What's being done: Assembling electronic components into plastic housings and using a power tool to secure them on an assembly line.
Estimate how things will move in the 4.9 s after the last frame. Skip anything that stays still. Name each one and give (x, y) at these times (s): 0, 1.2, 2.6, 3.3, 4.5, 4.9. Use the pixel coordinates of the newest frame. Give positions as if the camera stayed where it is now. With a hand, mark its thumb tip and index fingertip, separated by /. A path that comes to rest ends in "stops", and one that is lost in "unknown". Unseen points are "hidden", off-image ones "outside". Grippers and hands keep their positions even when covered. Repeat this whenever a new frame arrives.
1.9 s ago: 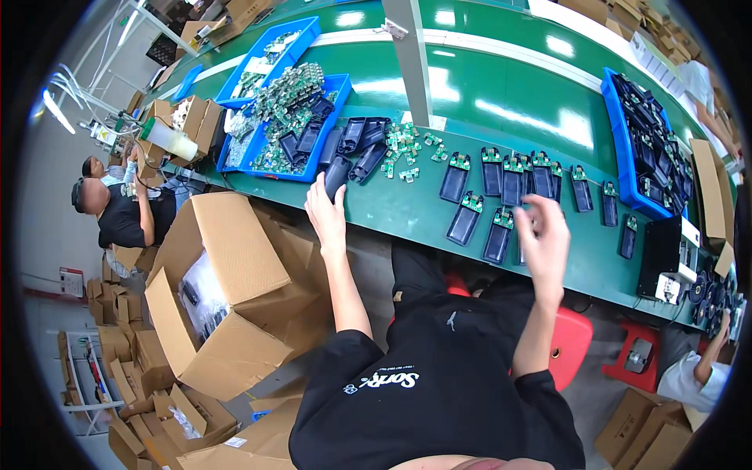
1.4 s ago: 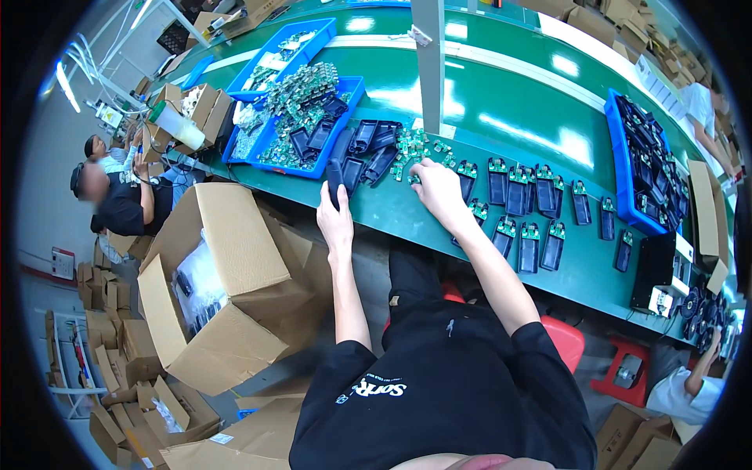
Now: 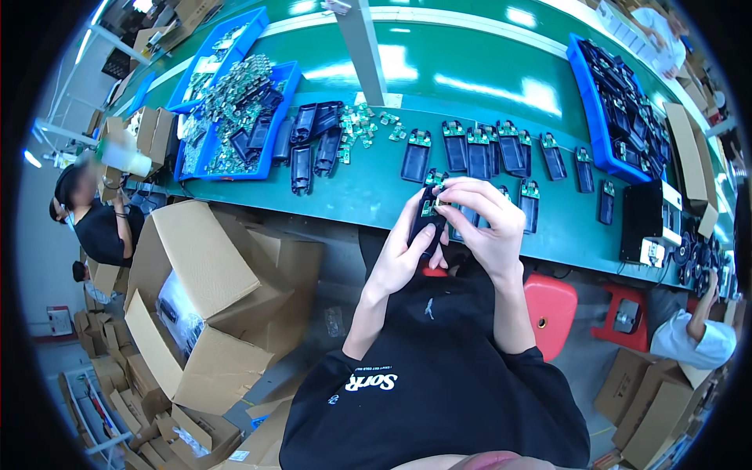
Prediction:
dark blue plastic housing: (424, 224) (443, 232) (447, 237) (395, 221) (375, 193) (375, 193)
small green circuit board: (430, 207) (448, 210) (453, 215) (400, 204) (378, 173) (378, 173)
dark blue plastic housing: (301, 168) (301, 168) (301, 168) (301, 168) (305, 165) (294, 186)
small green circuit board: hidden hidden hidden hidden (374, 133) (393, 169)
left hand: (432, 227)/(432, 188) (446, 230)/(457, 209) (436, 211)/(455, 214) (408, 229)/(382, 196) (308, 180)/(287, 176) (274, 192)/(271, 187)
right hand: (441, 210)/(444, 196) (464, 213)/(467, 202) (463, 226)/(460, 191) (411, 205)/(408, 183) (381, 138)/(377, 131) (394, 176)/(390, 164)

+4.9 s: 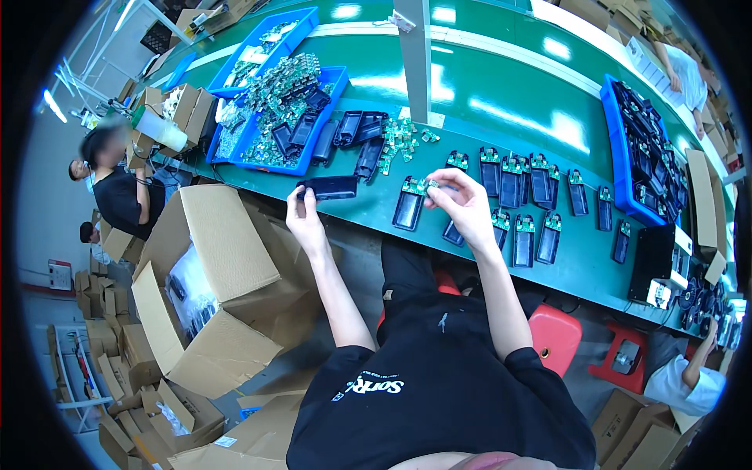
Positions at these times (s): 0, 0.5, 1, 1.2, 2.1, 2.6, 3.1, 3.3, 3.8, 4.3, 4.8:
dark blue plastic housing: (329, 188) (435, 233) (457, 241) (456, 241) (472, 244) (475, 243) (479, 244) (489, 247) (557, 302) (596, 299) (607, 283)
small green circuit board: (430, 186) (461, 223) (454, 228) (453, 229) (460, 225) (466, 229) (472, 227) (480, 229) (547, 282) (586, 275) (589, 248)
left hand: (309, 191)/(305, 185) (429, 221)/(433, 199) (461, 242)/(461, 212) (461, 242)/(461, 214) (455, 230)/(466, 213) (454, 227)/(470, 214) (461, 222)/(481, 214) (468, 225)/(485, 218) (536, 270)/(550, 270) (583, 266)/(586, 254) (582, 258)/(590, 235)
right hand: (430, 192)/(427, 180) (465, 224)/(469, 215) (465, 230)/(472, 221) (464, 229)/(470, 222) (471, 232)/(475, 221) (478, 237)/(472, 205) (485, 236)/(480, 207) (491, 243)/(489, 212) (548, 293)/(559, 269) (567, 299)/(580, 285) (588, 277)/(597, 267)

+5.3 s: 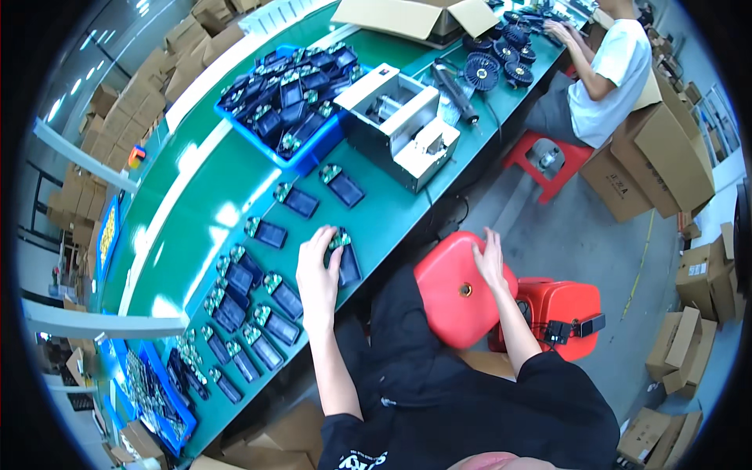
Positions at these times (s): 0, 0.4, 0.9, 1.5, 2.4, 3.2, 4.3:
dark blue plastic housing: (344, 258) (345, 261) (347, 273) (349, 268) (370, 247) (377, 247) (400, 228)
small green circuit board: (340, 240) (336, 242) (340, 257) (336, 255) (353, 233) (360, 234) (384, 216)
black electric screwdriver: (455, 94) (455, 94) (455, 94) (455, 94) (455, 94) (449, 94) (553, 82)
left hand: (340, 249)/(331, 230) (334, 251)/(326, 237) (336, 269)/(328, 252) (336, 266)/(327, 252) (356, 241)/(343, 233) (363, 243)/(348, 233) (385, 226)/(372, 214)
right hand: (475, 242)/(482, 230) (476, 246)/(483, 239) (479, 254)/(486, 247) (478, 256)/(485, 249) (488, 108)/(488, 107) (445, 93)/(451, 95) (618, 96)/(548, 75)

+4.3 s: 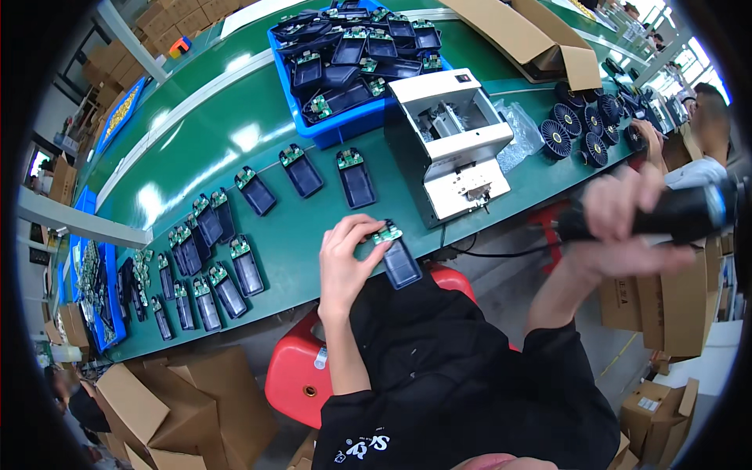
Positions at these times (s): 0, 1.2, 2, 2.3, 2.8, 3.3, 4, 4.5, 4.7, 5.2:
dark blue plastic housing: (397, 256) (412, 256) (415, 259) (415, 259) (415, 259) (410, 262) (400, 228) (397, 220) (390, 202) (383, 179)
small green circuit board: (387, 235) (403, 235) (406, 236) (405, 236) (405, 237) (405, 237) (394, 206) (394, 199) (387, 180) (378, 157)
black electric screwdriver: (646, 215) (566, 188) (467, 198) (461, 198) (462, 204) (455, 187) (540, 217) (477, 234) (471, 225) (489, 229)
dark blue housing with circuit board: (355, 179) (355, 179) (355, 179) (355, 179) (355, 179) (355, 179) (357, 181) (356, 193) (357, 204) (364, 242)
left hand: (383, 245)/(375, 227) (401, 247)/(395, 229) (403, 248)/(395, 233) (403, 247)/(395, 233) (405, 248)/(399, 228) (403, 248)/(398, 231) (354, 165)/(350, 146) (347, 178)/(346, 165) (349, 187)/(347, 174) (358, 229)/(352, 210)
right hand: (693, 274)/(647, 205) (615, 223)/(531, 182) (517, 264)/(420, 206) (513, 265)/(417, 207) (493, 251)/(415, 208) (488, 233)/(415, 205) (574, 258)/(503, 215) (506, 270)/(437, 226) (497, 271)/(427, 223) (508, 289)/(447, 204)

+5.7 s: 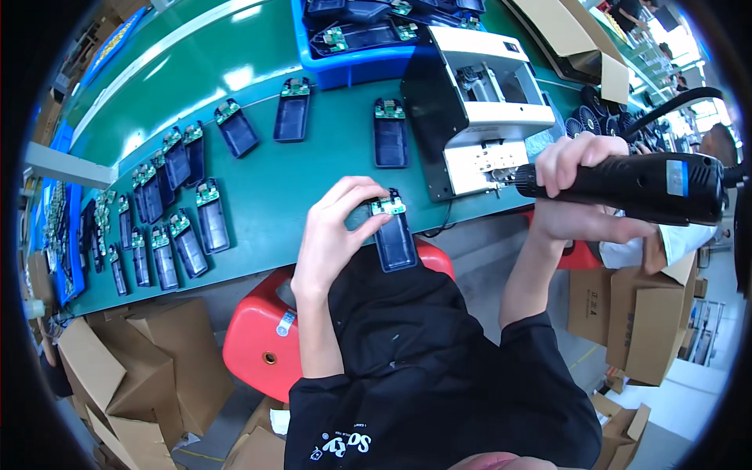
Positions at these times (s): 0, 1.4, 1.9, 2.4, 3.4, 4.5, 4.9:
black electric screwdriver: (623, 184) (502, 196) (493, 195) (487, 183) (555, 227) (640, 198) (618, 172)
dark blue housing with circuit board: (392, 231) (400, 235) (399, 234) (397, 234) (361, 207) (356, 145) (356, 145)
dark blue housing with circuit board: (293, 110) (293, 110) (293, 110) (293, 110) (293, 110) (308, 197) (338, 234)
left hand: (387, 219)/(383, 195) (393, 221)/(388, 201) (395, 220)/(388, 201) (395, 221)/(389, 201) (362, 192)/(357, 173) (308, 177)/(307, 151) (336, 218)/(330, 196)
right hand: (656, 261)/(593, 157) (549, 282)/(441, 187) (536, 288)/(429, 188) (533, 275)/(424, 182) (590, 283)/(507, 209) (668, 273)/(613, 171) (652, 225)/(577, 144)

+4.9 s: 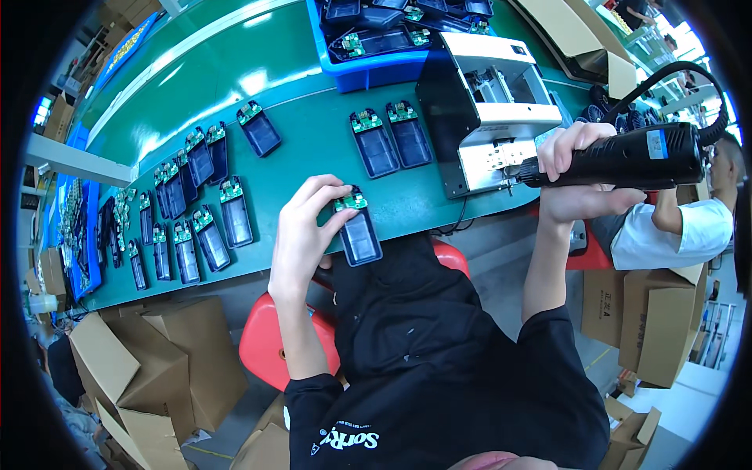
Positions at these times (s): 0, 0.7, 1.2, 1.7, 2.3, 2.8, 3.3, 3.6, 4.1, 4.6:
black electric screwdriver: (617, 160) (519, 182) (486, 185) (481, 187) (483, 183) (563, 238) (577, 228) (572, 227) (649, 204) (612, 163)
dark blue housing with circuit board: (356, 227) (406, 233) (406, 234) (406, 234) (408, 231) (346, 177) (357, 147) stops
dark blue housing with circuit board: (259, 129) (259, 129) (259, 129) (259, 129) (259, 129) (259, 129) (261, 129) (263, 127) (305, 195) (358, 229)
left hand: (354, 213)/(348, 191) (402, 219)/(395, 198) unknown
right hand: (652, 209)/(578, 137) (576, 258)/(459, 175) (544, 259)/(430, 182) (534, 267)/(425, 184) (529, 252)/(426, 187) (595, 304)/(520, 226) (607, 281)/(546, 217) (600, 271)/(540, 211) (679, 268)/(626, 171) (650, 210)/(579, 135)

